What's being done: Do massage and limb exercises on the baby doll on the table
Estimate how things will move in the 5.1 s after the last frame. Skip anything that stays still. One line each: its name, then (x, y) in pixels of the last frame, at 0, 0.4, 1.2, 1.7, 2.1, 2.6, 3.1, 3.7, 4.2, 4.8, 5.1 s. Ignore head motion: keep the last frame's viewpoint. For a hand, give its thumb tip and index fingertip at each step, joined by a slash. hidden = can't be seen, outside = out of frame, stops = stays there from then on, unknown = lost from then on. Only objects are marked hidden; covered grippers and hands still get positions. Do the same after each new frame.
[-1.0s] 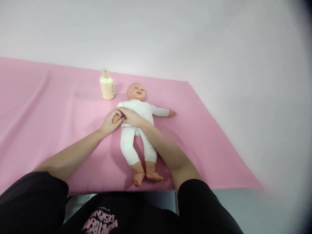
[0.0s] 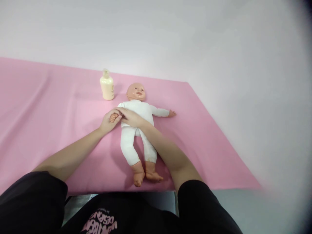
left hand: (122, 116)/(120, 117) (123, 117)/(122, 116) (121, 117)/(123, 117) (120, 116)/(122, 116) (121, 117)/(120, 114) (119, 116)/(121, 117) (121, 116)/(119, 113) (123, 118)/(119, 115) (122, 117)/(119, 109) (122, 115)/(119, 109) (117, 111)/(114, 110)
right hand: (120, 119)/(112, 112) (121, 119)/(113, 111) (122, 118)/(112, 110) (121, 118)/(112, 111) (121, 118)/(113, 111) (120, 118)/(112, 111) (121, 118)/(113, 111) (123, 119)/(114, 109) (122, 118)/(115, 103) (122, 117)/(112, 106) (119, 118)/(112, 105)

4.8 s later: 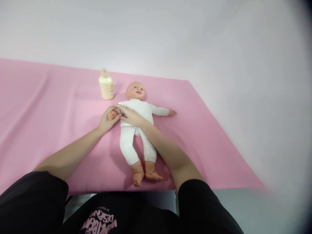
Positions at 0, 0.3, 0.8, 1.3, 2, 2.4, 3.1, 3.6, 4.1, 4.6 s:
left hand: (121, 114)/(119, 108) (116, 110)/(113, 109) (98, 100)/(95, 104) (94, 102)/(93, 100) (120, 120)/(120, 119) (136, 151)/(143, 153) unknown
right hand: (121, 117)/(111, 106) (118, 118)/(111, 105) (117, 118)/(112, 112) (120, 118)/(116, 116) (136, 133)/(125, 126) (139, 130)/(129, 123) (130, 186)/(126, 174) (134, 200)/(125, 179) (132, 202)/(129, 184) (131, 198)/(130, 178)

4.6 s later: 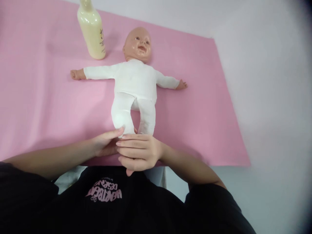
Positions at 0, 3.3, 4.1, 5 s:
right hand: (121, 179)/(120, 159) (125, 150)/(114, 142) (125, 151)/(120, 142) (132, 143)/(138, 138)

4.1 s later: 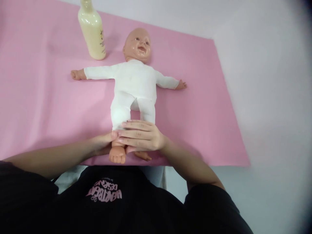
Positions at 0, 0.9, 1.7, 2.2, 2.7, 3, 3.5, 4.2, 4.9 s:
right hand: (125, 150)/(120, 141) (132, 143)/(138, 137) (129, 140)/(140, 135) (131, 134)/(142, 133) (143, 140)/(136, 132) (128, 146)/(124, 141) (128, 145)/(132, 136) (134, 154)/(126, 143) (132, 149)/(128, 144)

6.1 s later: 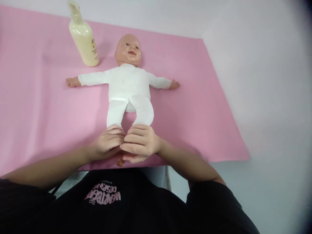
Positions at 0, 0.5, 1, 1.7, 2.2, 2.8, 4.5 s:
left hand: (128, 149)/(125, 149) (128, 148)/(124, 149) (128, 149)/(125, 149) (128, 149)/(126, 150) (128, 150)/(129, 146) (125, 148)/(123, 129) (123, 127)/(127, 123)
right hand: (122, 161)/(121, 147) (124, 151)/(122, 147) (123, 154)/(121, 148) (125, 162)/(125, 150) (125, 160)/(127, 151) (121, 144)/(114, 143) (119, 162)/(114, 166)

